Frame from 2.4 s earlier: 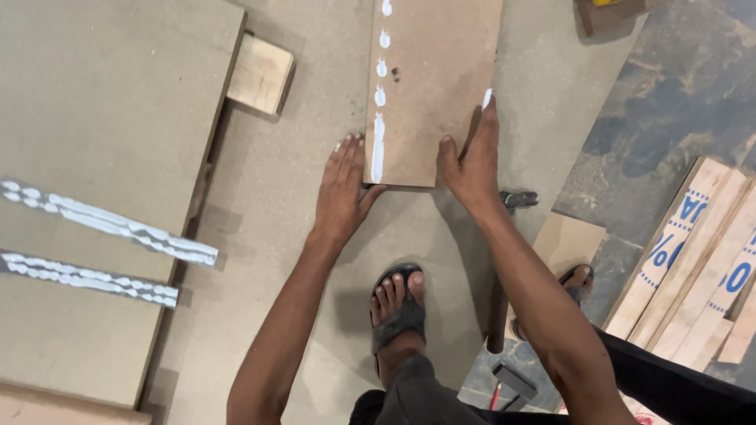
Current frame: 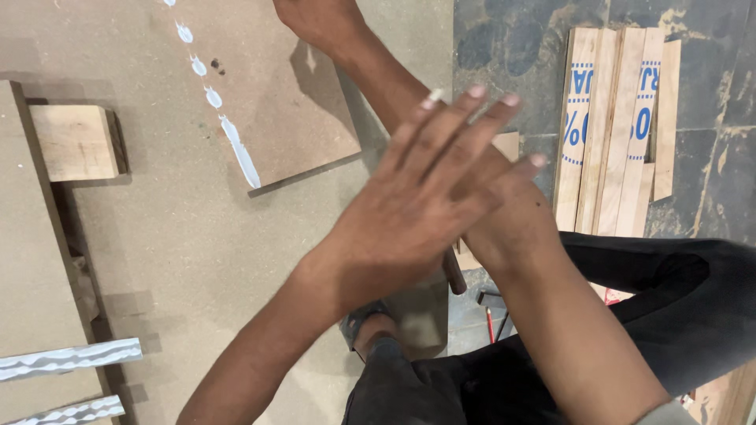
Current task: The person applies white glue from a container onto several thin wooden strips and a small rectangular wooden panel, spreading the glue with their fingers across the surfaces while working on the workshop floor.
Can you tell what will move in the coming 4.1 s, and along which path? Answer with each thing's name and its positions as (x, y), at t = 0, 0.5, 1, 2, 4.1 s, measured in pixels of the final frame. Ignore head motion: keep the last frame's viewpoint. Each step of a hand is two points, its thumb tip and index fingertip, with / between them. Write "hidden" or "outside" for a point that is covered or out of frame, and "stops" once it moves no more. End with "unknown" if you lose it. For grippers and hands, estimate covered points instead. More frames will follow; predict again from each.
left hand: (427, 188)/(539, 162) (464, 218)/(538, 187) (173, 139)/(161, 80) (164, 133)/(149, 89) (175, 137)/(163, 98)

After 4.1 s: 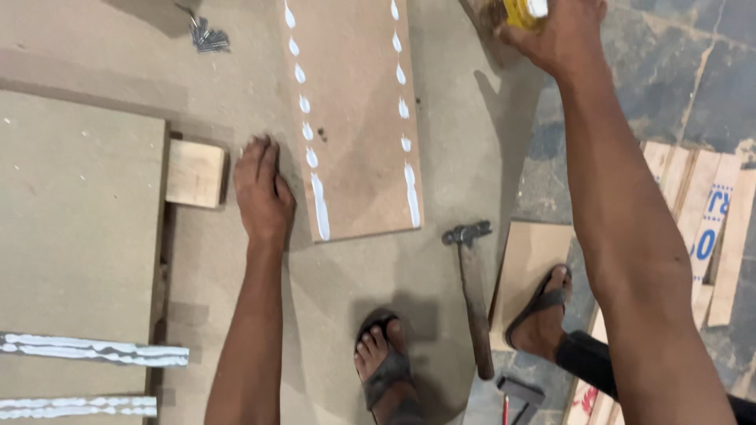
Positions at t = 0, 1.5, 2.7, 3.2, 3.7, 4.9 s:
right hand: (502, 38)/outside (333, 21)/(331, 3) (357, 229)/(348, 181) (400, 228)/(390, 186) unknown

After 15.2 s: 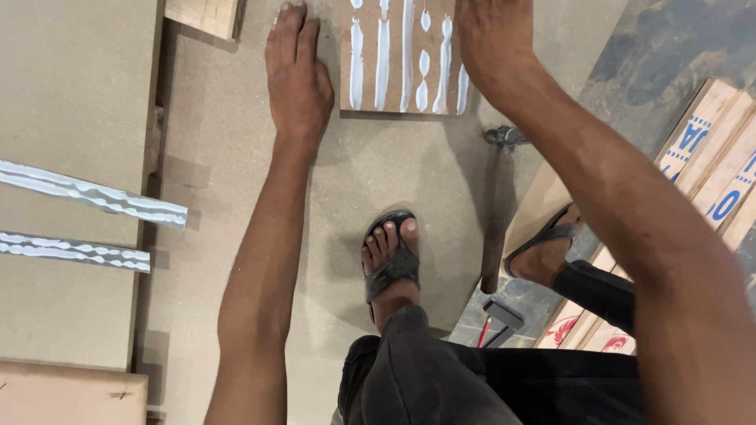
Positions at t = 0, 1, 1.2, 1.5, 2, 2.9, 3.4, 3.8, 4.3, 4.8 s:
small rectangular wooden panel: (408, 45) (354, 22) (355, 2) outside outside outside outside outside outside outside
left hand: (306, 63)/(313, 21) (184, 97)/(246, 50) (214, 93)/(262, 62) (305, 92)/(296, 27) (314, 65)/outside (317, 61)/(277, 4) (321, 70)/(284, 10) (325, 67)/(282, 13) (322, 59)/(284, 10) (325, 49)/(287, 2)

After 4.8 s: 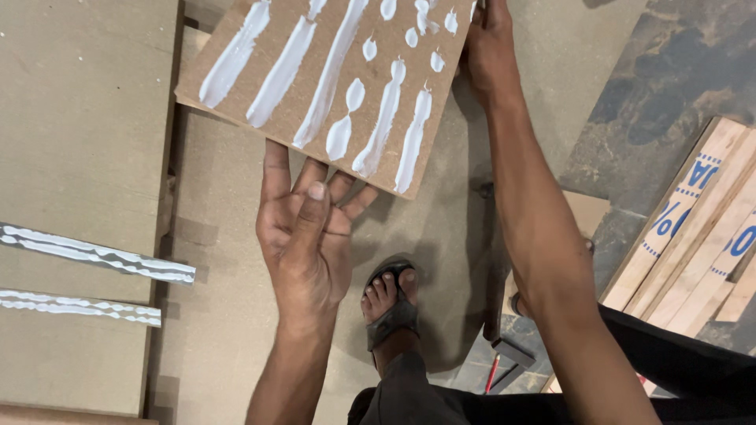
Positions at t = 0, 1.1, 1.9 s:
small rectangular wooden panel: (338, 68) (324, 81) (343, 80)
left hand: (318, 186)/(282, 118) (318, 195)/(291, 124) (332, 202)/(303, 128)
right hand: (457, 19)/outside (455, 113)/(458, 52) (455, 35)/outside

